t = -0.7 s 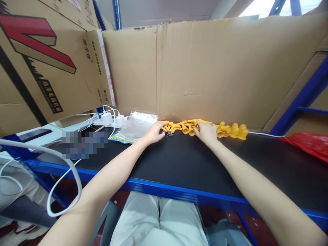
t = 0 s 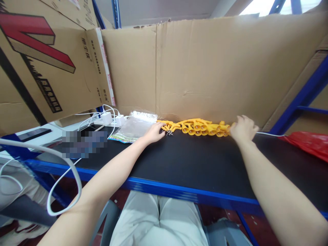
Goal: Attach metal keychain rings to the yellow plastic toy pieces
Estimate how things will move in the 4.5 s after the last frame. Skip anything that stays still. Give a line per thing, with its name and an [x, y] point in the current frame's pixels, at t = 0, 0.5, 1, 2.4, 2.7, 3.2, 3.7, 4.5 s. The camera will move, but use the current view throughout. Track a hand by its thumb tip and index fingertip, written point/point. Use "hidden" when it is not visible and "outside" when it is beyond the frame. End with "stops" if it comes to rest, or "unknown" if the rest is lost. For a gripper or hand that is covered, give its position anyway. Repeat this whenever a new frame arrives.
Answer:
yellow cup-shaped plastic toy piece: hidden [246, 131] [243, 132] [190, 121] [187, 125] [186, 126] [186, 127] [175, 136]
left hand: [164, 132]/[168, 126] [163, 132]/[167, 126] [159, 129]/[162, 126] [156, 132]/[154, 132] [157, 129]/[155, 131] [153, 121]/[152, 122] [152, 111]/[152, 112] [172, 118]/[169, 121]
right hand: [234, 123]/[235, 116] [236, 137]/[240, 130] [235, 138]/[236, 133] [186, 127]/[188, 122] [184, 130]/[185, 127] [184, 132]/[184, 128] [184, 132]/[184, 129] [172, 142]/[171, 137]

